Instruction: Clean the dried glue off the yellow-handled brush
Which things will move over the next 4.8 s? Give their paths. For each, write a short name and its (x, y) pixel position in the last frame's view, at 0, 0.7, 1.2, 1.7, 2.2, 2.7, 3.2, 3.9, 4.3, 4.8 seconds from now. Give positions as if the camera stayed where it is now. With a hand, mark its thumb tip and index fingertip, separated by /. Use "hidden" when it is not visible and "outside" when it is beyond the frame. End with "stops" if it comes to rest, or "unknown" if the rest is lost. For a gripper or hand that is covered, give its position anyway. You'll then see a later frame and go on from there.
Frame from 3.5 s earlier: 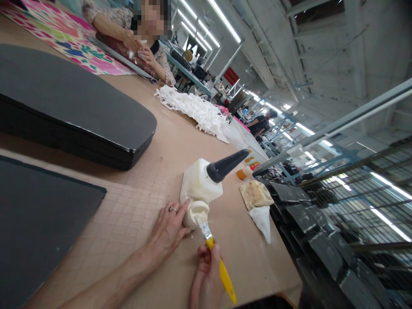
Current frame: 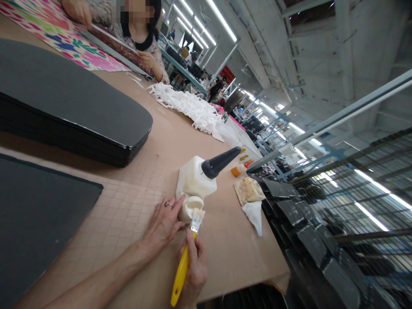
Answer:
yellow-handled brush: (187, 251) (196, 254) (202, 251) (210, 244) (216, 255) (210, 251) (215, 242) (212, 250) (206, 250) (210, 244)
right hand: (191, 237)/(187, 238) (191, 251)/(190, 244) (196, 246)/(197, 238) (210, 240)/(208, 235) (217, 248)/(211, 252) (214, 243)/(205, 248) (220, 245)/(214, 258) (213, 240)/(209, 247) (203, 241)/(203, 242) (212, 234)/(206, 240)

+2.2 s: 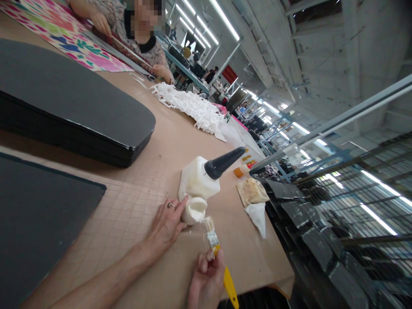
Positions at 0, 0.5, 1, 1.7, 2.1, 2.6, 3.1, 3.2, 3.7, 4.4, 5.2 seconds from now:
yellow-handled brush: (220, 258) (214, 255) (219, 245) (216, 254) (210, 253) (214, 247) (226, 255) (219, 248) (209, 256) (216, 253) (220, 260)
right hand: (221, 252)/(215, 255) (218, 247)/(209, 252) (224, 249)/(218, 261) (217, 244)/(213, 251) (207, 244)/(207, 245) (216, 237)/(210, 243) (228, 248)/(221, 244) (217, 240)/(217, 238) (204, 245)/(205, 241) (218, 244)/(216, 241) (212, 249)/(215, 243)

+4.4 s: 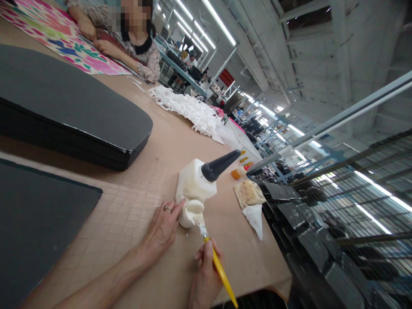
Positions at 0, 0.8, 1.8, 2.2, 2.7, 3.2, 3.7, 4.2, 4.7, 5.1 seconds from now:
yellow-handled brush: (213, 255) (217, 261) (216, 259) (221, 266) (216, 265) (215, 264) (225, 280) (228, 294) outside (223, 308)
left hand: (175, 220)/(188, 201) (176, 219)/(188, 202) (176, 219)/(188, 203) (176, 220)/(188, 203) (175, 218)/(184, 195) (179, 215)/(187, 205) (205, 243)/(208, 238) (198, 241)/(198, 249) (207, 253)/(209, 257) (199, 257)/(200, 266)
right hand: (215, 246)/(213, 243) (209, 251)/(213, 245) (209, 254)/(210, 247) (222, 258)/(214, 265) (220, 257)/(212, 264) (221, 261)/(212, 270) (226, 275)/(221, 268) unknown

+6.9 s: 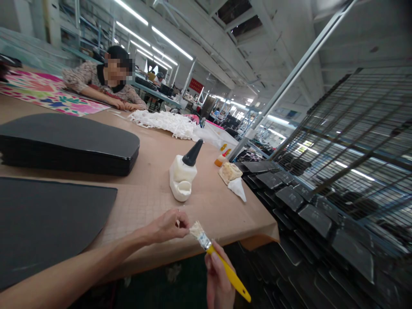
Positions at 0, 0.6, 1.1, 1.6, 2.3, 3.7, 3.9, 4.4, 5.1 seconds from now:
yellow-handled brush: (218, 258) (213, 253) (210, 246) (212, 250) (209, 254) (216, 252) (214, 251) (209, 254) (216, 249)
left hand: (184, 232)/(186, 235) (169, 208)/(170, 208) (190, 221)/(188, 225) (190, 216)/(187, 222) (192, 221)/(188, 228) (192, 219)/(191, 226) (194, 226)/(194, 228) (189, 227)/(189, 230) (187, 213)/(185, 219)
right hand: (215, 256)/(213, 244) (211, 248)/(212, 241) (211, 243)/(207, 236) (213, 250)/(211, 241) (204, 251)/(203, 244) (219, 256)/(219, 248) (215, 253)/(215, 245) (209, 252)/(207, 244) (218, 245)/(212, 250)

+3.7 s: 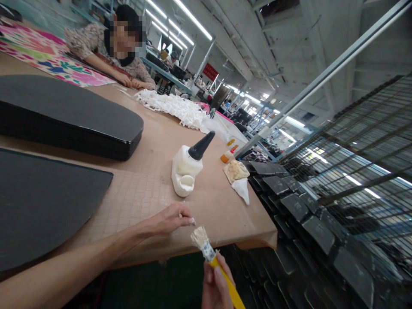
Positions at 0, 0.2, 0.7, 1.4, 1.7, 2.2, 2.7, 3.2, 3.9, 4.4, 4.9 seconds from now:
yellow-handled brush: (216, 265) (214, 264) (208, 268) (215, 259) (217, 259) (218, 265) (226, 272) (217, 260) (221, 263) (219, 259) (213, 257)
left hand: (193, 223)/(190, 229) (194, 232)/(194, 234) (188, 230)/(187, 233) (188, 215)/(184, 221) (197, 227)/(195, 229) (196, 228)/(195, 231) (185, 211)/(185, 216) (192, 228)/(193, 234) (196, 235)/(196, 235) (189, 220)/(185, 226) (192, 227)/(193, 233)
right hand: (219, 271)/(220, 260) (215, 268)/(215, 256) (208, 266)/(206, 254) (218, 255)/(210, 258) (218, 252)/(211, 259) (218, 255)/(211, 266) (226, 261)/(218, 277) (221, 251)/(212, 261) (224, 253)/(215, 263) (226, 253)/(217, 263) (219, 252)/(213, 262)

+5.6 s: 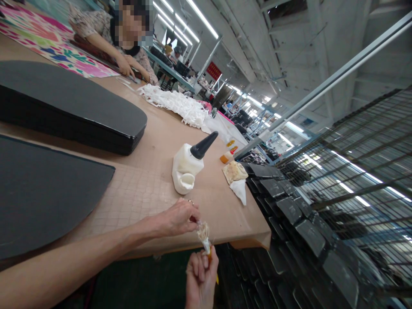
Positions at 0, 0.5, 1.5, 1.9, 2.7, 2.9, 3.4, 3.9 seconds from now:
left hand: (195, 226)/(195, 234) (190, 231)/(190, 231) (202, 224)/(200, 229) (199, 235)/(198, 239) (193, 245)/(189, 250) (186, 247)/(183, 253) (182, 250)/(181, 254) (170, 213)/(167, 218)
right hand: (217, 248)/(211, 261) (218, 249)/(211, 262) (219, 251)/(212, 265) (220, 252)/(212, 267) (215, 250)/(206, 272) (210, 247)/(204, 271) unknown

